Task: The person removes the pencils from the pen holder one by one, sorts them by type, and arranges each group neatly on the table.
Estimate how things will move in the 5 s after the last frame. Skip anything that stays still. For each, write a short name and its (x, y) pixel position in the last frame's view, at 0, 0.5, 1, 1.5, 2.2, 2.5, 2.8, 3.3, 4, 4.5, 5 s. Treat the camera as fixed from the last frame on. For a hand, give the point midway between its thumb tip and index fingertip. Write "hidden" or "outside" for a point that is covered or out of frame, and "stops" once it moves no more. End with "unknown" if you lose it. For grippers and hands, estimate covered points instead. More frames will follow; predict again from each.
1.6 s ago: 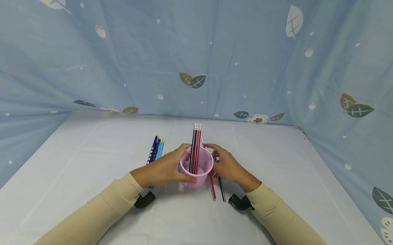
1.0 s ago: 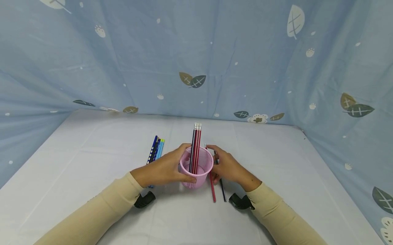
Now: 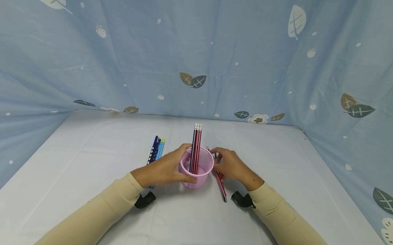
right hand: (207, 161) (208, 162) (209, 162) (209, 164) (206, 157) (205, 156) (204, 156) (204, 154) (206, 149) (203, 149) (199, 148)

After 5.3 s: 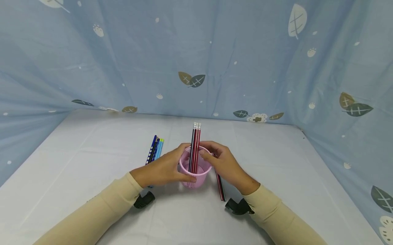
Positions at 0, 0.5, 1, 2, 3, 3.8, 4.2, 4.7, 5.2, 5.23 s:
red striped pencil: (197, 149) (200, 149) (202, 150) (202, 150) (202, 150) (210, 145) (217, 141) (221, 141) (237, 135) (237, 135)
right hand: (196, 149) (198, 151) (199, 152) (198, 154) (199, 154) (208, 145) (216, 141) (220, 138) (236, 132) (236, 132)

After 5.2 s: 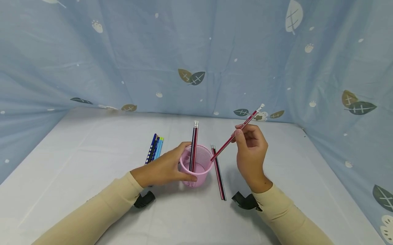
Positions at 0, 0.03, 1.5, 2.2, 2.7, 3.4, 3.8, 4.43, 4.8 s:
red striped pencil: (237, 133) (237, 133) (229, 135) (223, 146) (219, 152) (216, 156) (215, 157) (216, 160) (217, 162)
right hand: (236, 130) (236, 130) (228, 129) (223, 134) (215, 139) (211, 143) (210, 145) stops

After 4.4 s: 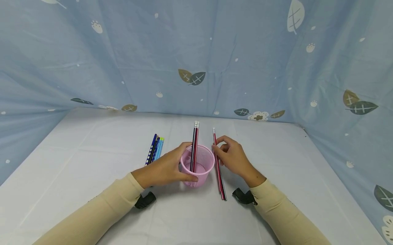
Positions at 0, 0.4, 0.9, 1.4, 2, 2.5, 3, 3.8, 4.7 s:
red striped pencil: (217, 161) (217, 162) (217, 162) (217, 163) (217, 162) (218, 161) (220, 161) (224, 167) (226, 172)
right hand: (211, 146) (212, 148) (211, 149) (210, 150) (210, 150) (212, 149) (213, 148) (216, 153) (215, 155)

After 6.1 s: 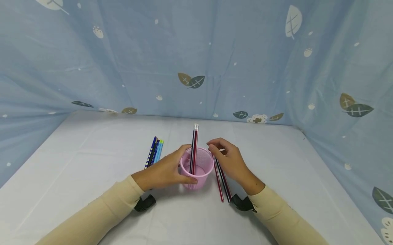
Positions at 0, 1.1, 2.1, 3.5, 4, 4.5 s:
red striped pencil: (195, 150) (195, 150) (199, 150) (210, 147) (219, 142) (228, 140)
right hand: (206, 146) (196, 150) (196, 152) (208, 145) (219, 138) (229, 133)

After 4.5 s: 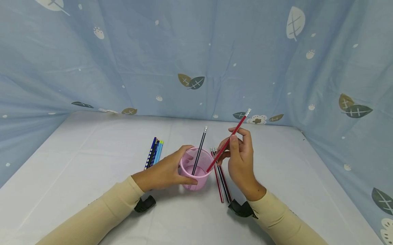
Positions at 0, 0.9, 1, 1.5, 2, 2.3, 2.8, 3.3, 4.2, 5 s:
red striped pencil: (228, 140) (226, 141) (224, 144) (218, 153) (218, 159) (219, 162) (219, 166) (219, 169) (219, 172) (218, 172)
right hand: (229, 134) (224, 134) (221, 135) (214, 140) (215, 146) (214, 150) (213, 153) (213, 155) (211, 157) (210, 154)

